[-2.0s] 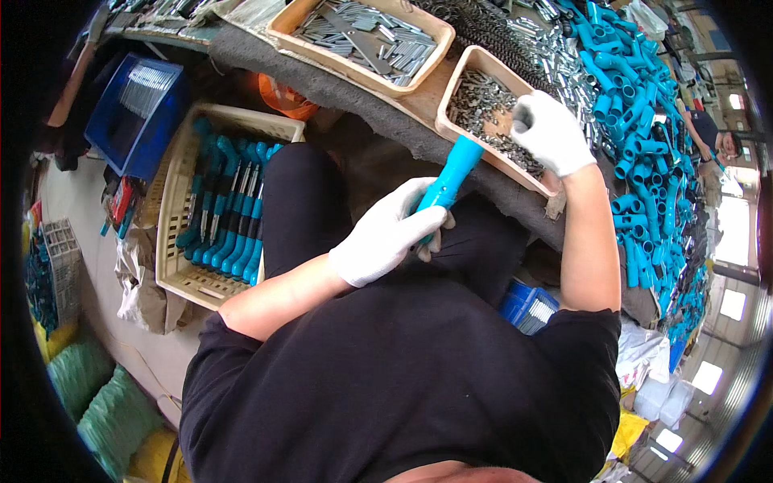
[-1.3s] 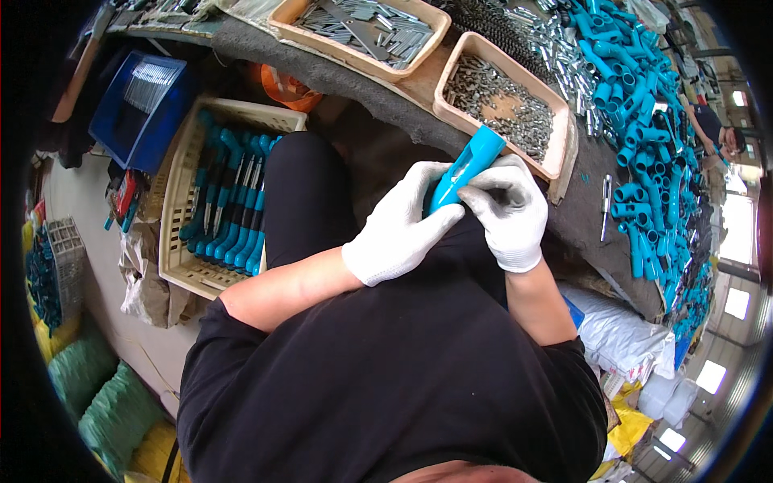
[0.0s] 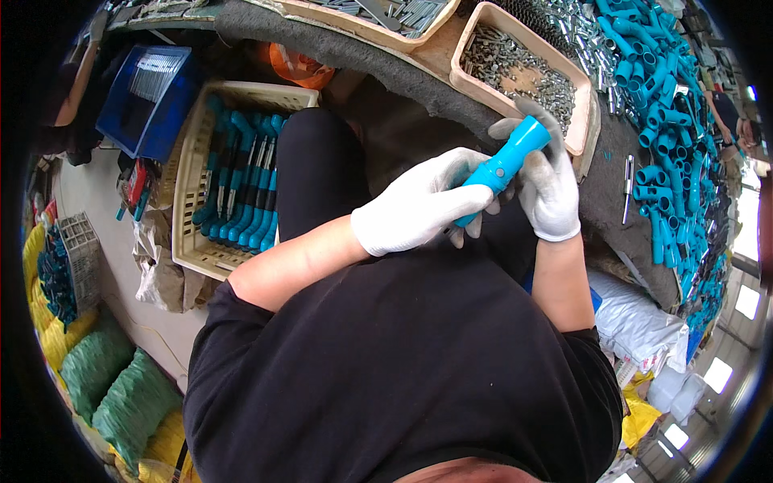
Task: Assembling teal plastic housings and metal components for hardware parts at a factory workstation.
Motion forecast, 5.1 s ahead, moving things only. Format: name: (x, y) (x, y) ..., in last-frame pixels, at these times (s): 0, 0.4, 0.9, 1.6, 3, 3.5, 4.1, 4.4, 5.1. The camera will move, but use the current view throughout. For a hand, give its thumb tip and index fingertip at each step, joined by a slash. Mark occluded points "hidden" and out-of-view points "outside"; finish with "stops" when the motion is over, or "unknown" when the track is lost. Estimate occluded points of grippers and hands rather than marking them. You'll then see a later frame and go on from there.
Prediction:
teal tubular housing with metal shaft: (500, 167) (480, 156) (452, 139) (476, 134) (437, 88) (367, 50) (409, 97) (439, 161) (447, 171)
black grip sleeve: hidden hidden hidden hidden hidden hidden outside (494, 129) (467, 157)
left hand: (493, 194)/(497, 175) (462, 189)/(465, 135) (438, 154)/(452, 135) (465, 159)/(475, 129) (450, 112)/(454, 100) (354, 47)/(389, 57) (412, 104)/(421, 103) (451, 177)/(454, 166) (479, 191)/(471, 170)
right hand: (525, 149)/(518, 110) (515, 123)/(508, 111) (516, 81)/(520, 81) (483, 159)/(490, 149) (408, 202)/(399, 189) outside outside (481, 148)/(480, 117) (596, 62)/(595, 52)

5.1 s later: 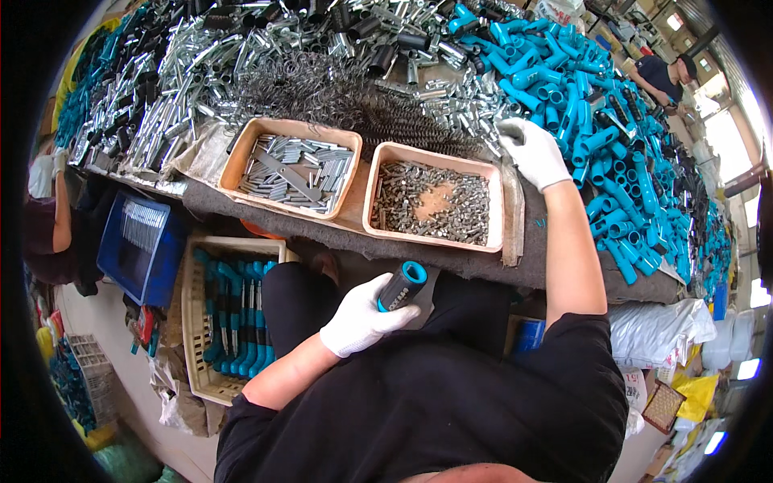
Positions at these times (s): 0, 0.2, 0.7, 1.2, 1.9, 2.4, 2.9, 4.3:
teal tubular housing with metal shaft: (389, 302) (387, 291) (379, 293) (372, 290) (364, 311) (369, 309) (376, 319) (389, 330)
black grip sleeve: (402, 285) (401, 274) (392, 276) (385, 272) (373, 292) (376, 294) hidden (409, 315)
dark coil spring: hidden hidden hidden hidden hidden (468, 115) hidden (430, 297)
left hand: (418, 311)/(411, 293) (417, 300)/(410, 291) (409, 299)/(405, 286) (402, 293)/(396, 281) (392, 313)/(383, 309) (394, 316)/(386, 309) (400, 323)/(396, 308) (420, 336)/(410, 323)
right hand: (501, 138)/(499, 127) (505, 154)/(503, 150) (477, 147)/(466, 131) (475, 116)/(469, 108) (458, 127)/(460, 111) (483, 129)/(475, 114) (426, 318)/(416, 289) (483, 283)/(480, 182)

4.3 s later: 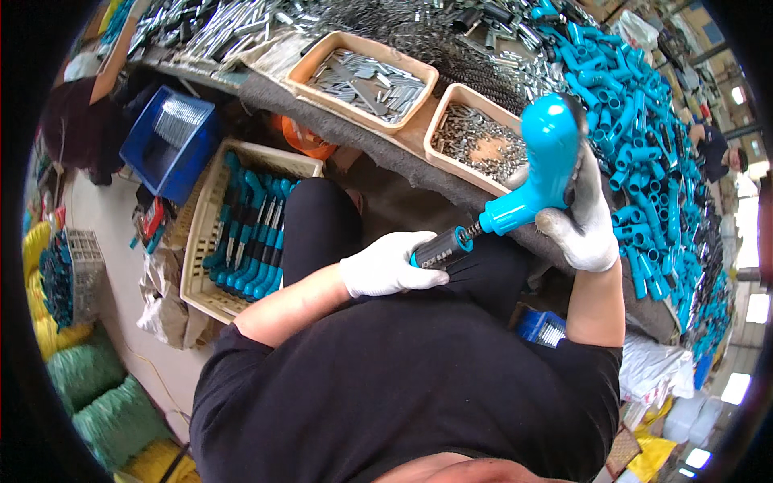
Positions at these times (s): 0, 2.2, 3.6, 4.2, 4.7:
teal tubular housing with metal shaft: (417, 260) hidden hidden (389, 233) (344, 150)
black grip sleeve: (441, 249) (362, 216) (389, 264) (469, 231) (350, 203)
teal pistol-grip handle: (543, 175) (436, 197) (449, 248) (540, 241) (351, 246)
left hand: (447, 272)/(438, 259) (389, 247)/(386, 230) (391, 275)/(390, 261) (365, 232)/(390, 180) (333, 105)/(367, 122)
right hand: (532, 219)/(548, 130) (483, 215)/(449, 194) (451, 270)/(463, 218) (525, 248)/(501, 236) (546, 124)/(556, 117)

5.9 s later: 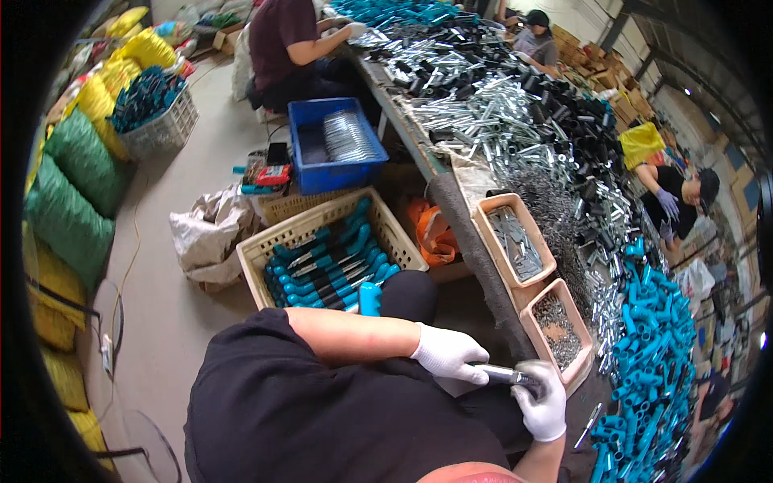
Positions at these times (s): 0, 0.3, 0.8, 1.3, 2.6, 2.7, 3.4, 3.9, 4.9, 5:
teal tubular housing with metal shaft: hidden hidden hidden hidden hidden hidden (462, 303) (484, 304) hidden hidden
black grip sleeve: hidden hidden hidden hidden hidden hidden (463, 332) (501, 323) hidden hidden
teal pistol-grip handle: (370, 298) (374, 296) (364, 300) (357, 299) (397, 312) (404, 312) (456, 366) (524, 350) hidden hidden
silver metal nozzle tip: (527, 380) (530, 379) (504, 371) (502, 364) (547, 373) (559, 371) (438, 228) (455, 274) hidden hidden
left hand: (484, 385)/(475, 374) (483, 384)/(475, 371) (468, 378)/(461, 367) (462, 369)/(453, 360) (497, 386)/(505, 382) (502, 383)/(504, 379) (461, 261)/(465, 280) (326, 266)/(332, 269) (286, 289)/(286, 293) (285, 285)/(285, 282)
right hand: (511, 388)/(520, 371) (521, 383)/(521, 373) (510, 362)/(505, 361) (500, 359)/(496, 355) (505, 389)/(500, 380) (509, 378)/(502, 375) (456, 390)/(479, 346) (511, 365)/(518, 352) (480, 397)/(484, 395) (480, 398)/(484, 397)

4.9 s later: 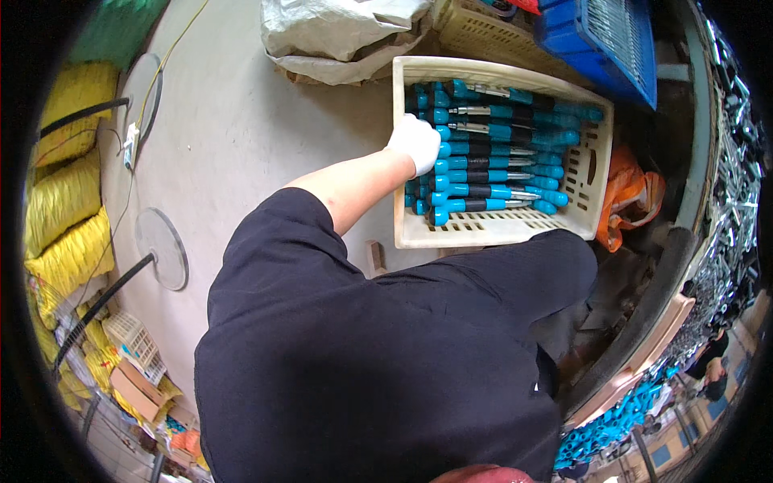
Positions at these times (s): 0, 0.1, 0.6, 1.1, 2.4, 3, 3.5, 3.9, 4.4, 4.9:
teal tubular housing with metal shaft: hidden hidden hidden hidden (524, 329) (535, 336) (536, 326) stops
black grip sleeve: hidden hidden hidden hidden (526, 340) (535, 346) (535, 334) (539, 336) (540, 335) (539, 330)
teal pistol-grip handle: hidden hidden hidden (510, 338) (531, 357) (535, 363) (534, 350) (538, 353) (539, 352) (536, 344)
left hand: (428, 147)/(423, 147) (430, 140)/(428, 131) (419, 141)/(435, 122) (416, 149)/(429, 117) (393, 171)/(420, 148) (404, 178)/(408, 145) (520, 202)/(519, 193) (577, 318)/(581, 315) (572, 319)/(574, 314) (568, 323)/(571, 315)
right hand: (519, 358)/(521, 356) (518, 357)/(519, 355) (502, 350)/(505, 348) (502, 347)/(509, 345) (525, 367)/(533, 361) (528, 370)/(538, 364) (528, 357)/(535, 352) (536, 359)/(539, 352) (537, 359)/(541, 351) (531, 354)/(538, 349)

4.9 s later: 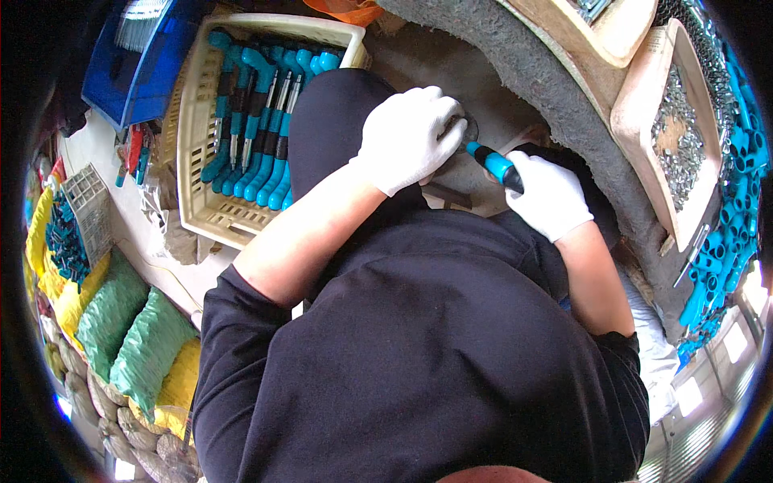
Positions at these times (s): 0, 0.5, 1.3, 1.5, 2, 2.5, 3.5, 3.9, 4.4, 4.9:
teal tubular housing with metal shaft: (473, 149) hidden hidden hidden (369, 243) (320, 208) (270, 128) (273, 128) (264, 119) (255, 118)
black grip sleeve: (483, 156) (482, 160) (453, 198) (443, 211) (413, 248) (349, 197) (277, 102) (281, 100) (273, 94) (261, 97)
teal pistol-grip handle: (504, 171) (498, 176) (510, 177) (513, 178) (483, 265) (424, 209) (292, 65) (293, 60) (292, 58) (273, 59)
silver metal nozzle tip: hidden hidden hidden hidden hidden (262, 226) (251, 165) (258, 166) (241, 165) (239, 164)
left hand: (459, 125)/(450, 114) (480, 149)/(471, 119) (494, 199)/(514, 165) (503, 177)/(516, 143) (362, 203)/(349, 215) (337, 212)/(316, 195) (278, 126)/(268, 116) (278, 134)/(254, 119) (265, 129)/(248, 116) (268, 120)/(254, 112)
right hand: (513, 188)/(517, 171) (503, 188)/(506, 171) (475, 162)/(476, 146) (513, 197)/(510, 170) (479, 294)/(463, 264) (410, 189)/(400, 164) (414, 179)/(415, 167) (414, 171)/(416, 163) stops

